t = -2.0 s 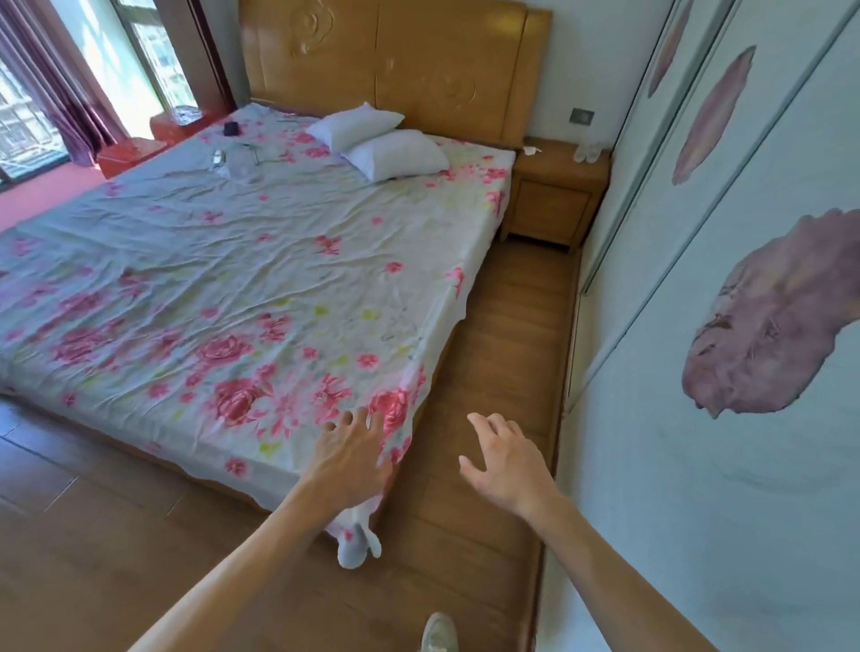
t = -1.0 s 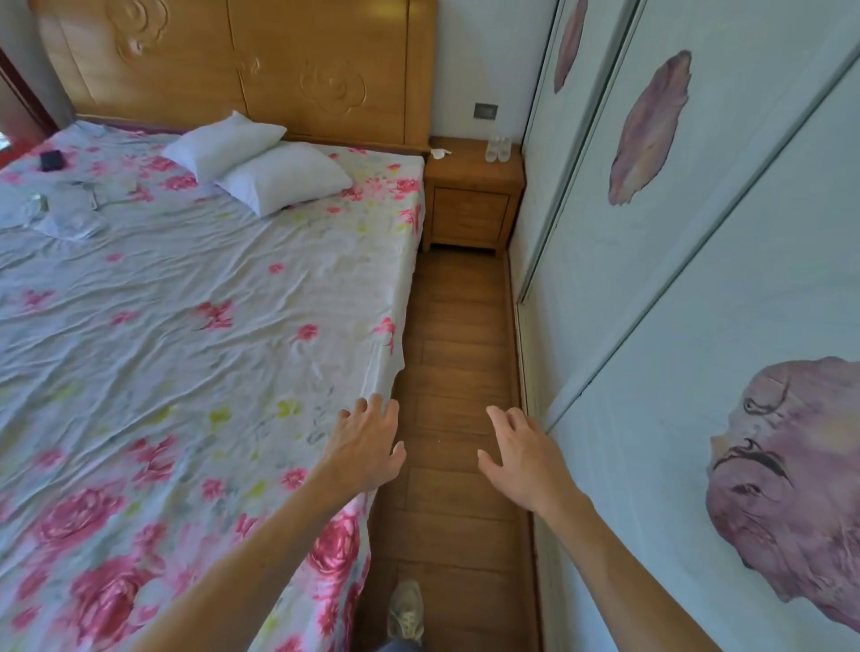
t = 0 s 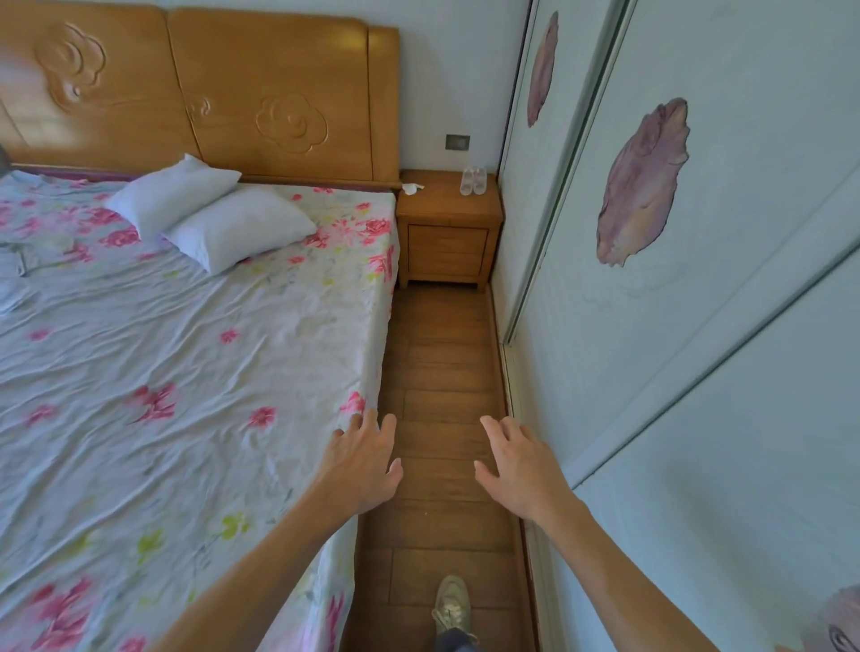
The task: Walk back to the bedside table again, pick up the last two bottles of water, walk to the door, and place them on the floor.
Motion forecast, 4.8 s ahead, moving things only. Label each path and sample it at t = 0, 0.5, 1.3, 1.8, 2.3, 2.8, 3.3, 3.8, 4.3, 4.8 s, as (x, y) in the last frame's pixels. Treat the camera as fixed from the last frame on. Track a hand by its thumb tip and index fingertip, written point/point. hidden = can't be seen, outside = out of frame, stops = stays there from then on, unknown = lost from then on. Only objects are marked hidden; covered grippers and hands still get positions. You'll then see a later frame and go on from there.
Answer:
left hand: (405, 452)/(392, 411) (434, 380)/(419, 352) (444, 277)/(436, 260) (438, 235)/(431, 223) (445, 200)/(440, 190) (450, 178)/(445, 169) (445, 165)/(442, 160) (439, 150)/(437, 146) (452, 136)/(449, 134) (466, 134)/(462, 133)
right hand: (472, 453)/(481, 411) (489, 383)/(494, 351) (486, 281)/(494, 261) (478, 241)/(487, 224) (481, 200)/(487, 186) (483, 180)/(488, 170) (477, 162)/(482, 155) (467, 148)/(473, 144) (472, 139)/(477, 136) (473, 132)/(478, 130)

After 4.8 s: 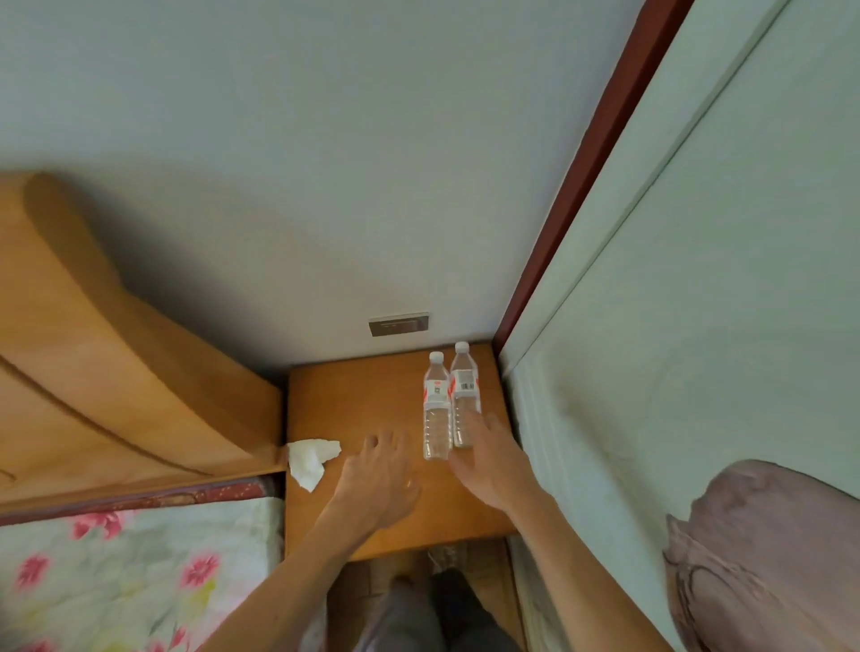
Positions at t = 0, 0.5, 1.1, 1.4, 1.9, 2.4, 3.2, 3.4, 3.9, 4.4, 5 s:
clear water bottle with red and white label: (437, 407) (437, 407) (437, 407) (437, 398) (432, 397) (411, 394) (334, 257) (266, 199) outside outside hidden
clear water bottle with red and white label: (465, 394) (465, 394) (465, 394) (465, 393) (468, 403) (468, 397) (441, 276) (405, 211) (156, 18) outside hidden
left hand: (421, 469)/(408, 430) (415, 436)/(403, 418) (454, 420)/(425, 390) (461, 418)/(422, 388) (446, 407)/(416, 393) (422, 415)/(395, 384) (357, 286)/(311, 223) (295, 241)/(237, 165) (19, 164)/outside outside unknown
right hand: (441, 447)/(454, 404) (453, 428)/(465, 405) (451, 393)/(477, 370) (446, 395)/(478, 370) (450, 399)/(478, 384) (446, 397)/(477, 367) (416, 296)/(445, 236) (383, 246)/(411, 165) (146, 87)/outside outside unknown

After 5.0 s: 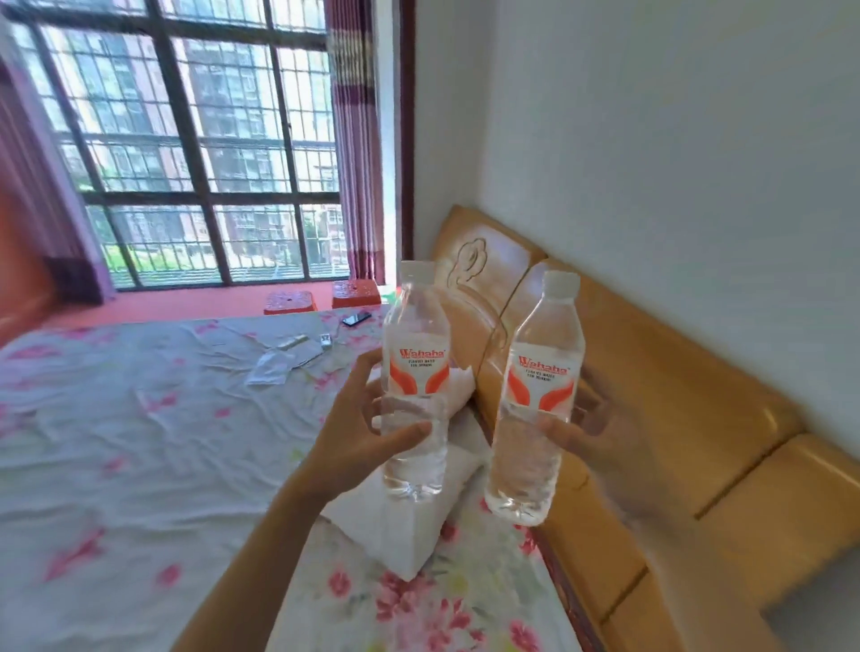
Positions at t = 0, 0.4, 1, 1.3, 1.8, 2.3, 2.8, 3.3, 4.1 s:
clear water bottle with red and white label: (415, 384) (159, 398) outside outside outside hidden hidden hidden hidden
clear water bottle with red and white label: (537, 399) (301, 398) outside outside outside outside hidden hidden hidden
left hand: (431, 426)/(403, 359) (172, 440)/(154, 372) outside outside outside unknown
right hand: (537, 423)/(544, 363) (300, 427)/(310, 360) outside/(7, 334) outside outside outside unknown

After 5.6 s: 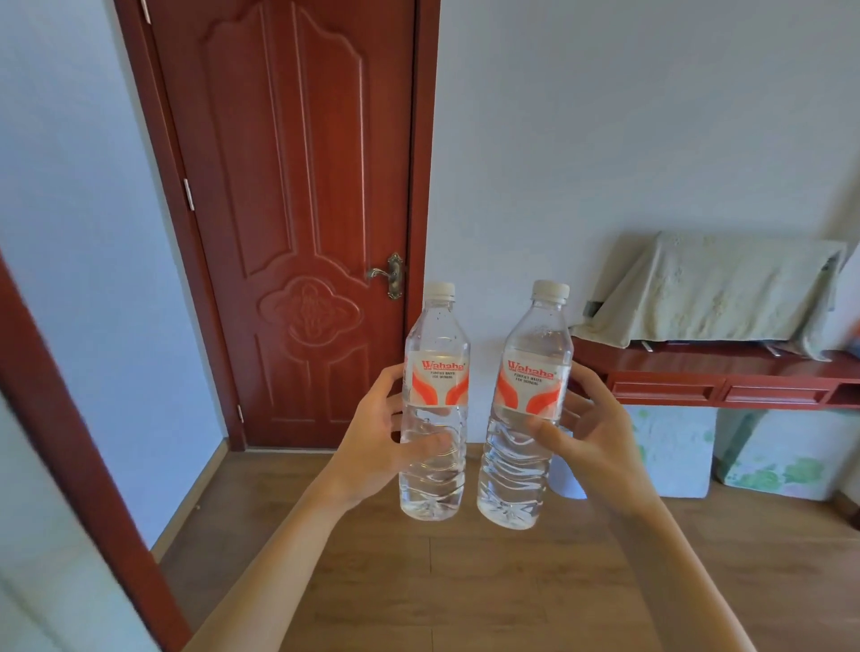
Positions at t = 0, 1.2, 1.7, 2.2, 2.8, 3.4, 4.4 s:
clear water bottle with red and white label: (435, 403) (446, 290) (415, 264) (373, 252) (329, 249) (283, 243) (156, 244)
clear water bottle with red and white label: (528, 406) (496, 289) (457, 262) (411, 251) (366, 242) (319, 235) (187, 230)
left hand: (455, 440)/(427, 373) (456, 303)/(441, 281) (426, 271)/(413, 259) (382, 261)/(368, 247) (342, 254)/(321, 242) (296, 243)/(270, 240) (173, 250)/(142, 241)
right hand: (522, 424)/(540, 366) (494, 295)/(508, 269) (453, 262)/(468, 245) (408, 249)/(416, 237) (368, 244)/(365, 228) (322, 238)/(316, 221) (194, 233)/(174, 216)

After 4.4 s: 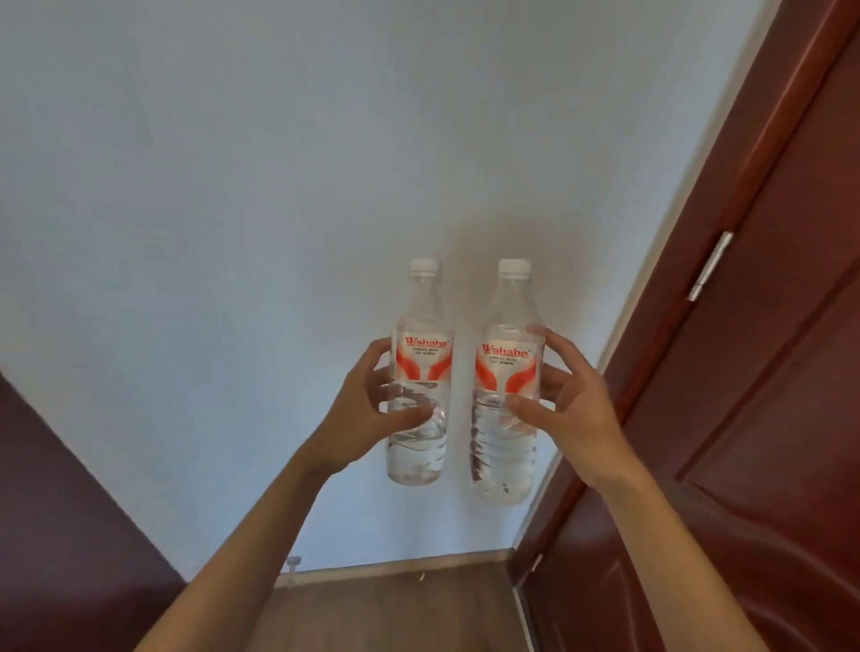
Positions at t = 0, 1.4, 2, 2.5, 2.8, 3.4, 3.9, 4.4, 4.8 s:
clear water bottle with red and white label: (421, 374) (69, 461) outside outside outside (100, 649) outside outside outside
clear water bottle with red and white label: (508, 383) (170, 383) (71, 402) (31, 432) (54, 476) (141, 594) (179, 626) (205, 630) (214, 625)
left hand: (432, 408)/(414, 350) (123, 477)/(17, 472) (50, 506)/outside (16, 536)/outside (63, 561)/outside (151, 642)/outside outside outside outside
right hand: (503, 404)/(523, 330) (183, 399)/(135, 355) (86, 414)/(54, 378) (50, 454)/(8, 417) (88, 492)/(43, 467) (171, 603)/(143, 589) (200, 633)/(183, 620) (231, 639)/(201, 628) (235, 632)/(208, 624)

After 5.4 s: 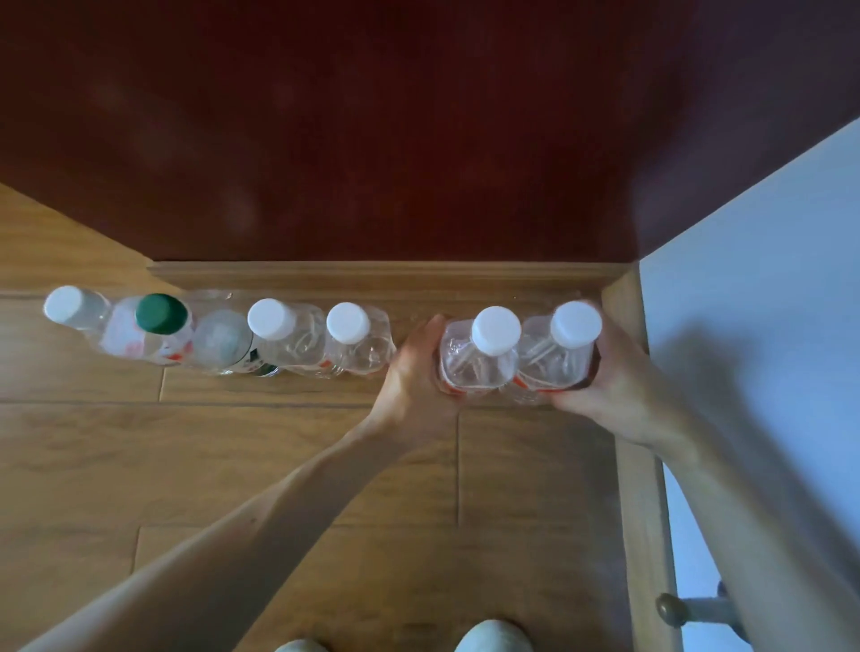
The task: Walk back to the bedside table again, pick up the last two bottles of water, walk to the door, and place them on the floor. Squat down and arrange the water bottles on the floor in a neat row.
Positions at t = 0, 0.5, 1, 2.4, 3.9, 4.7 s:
clear water bottle with red and white label: (477, 352) (455, 354) (447, 342) (446, 359) stops
clear water bottle with red and white label: (554, 351) (520, 330) (513, 342) (518, 358) stops
left hand: (480, 382)/(466, 336) (447, 389)/(447, 337) (454, 374)/(444, 325) (460, 473)/(428, 423) unknown
right hand: (531, 398)/(539, 324) (495, 372)/(511, 304) (503, 380)/(503, 318) (532, 455)/(547, 378) unknown

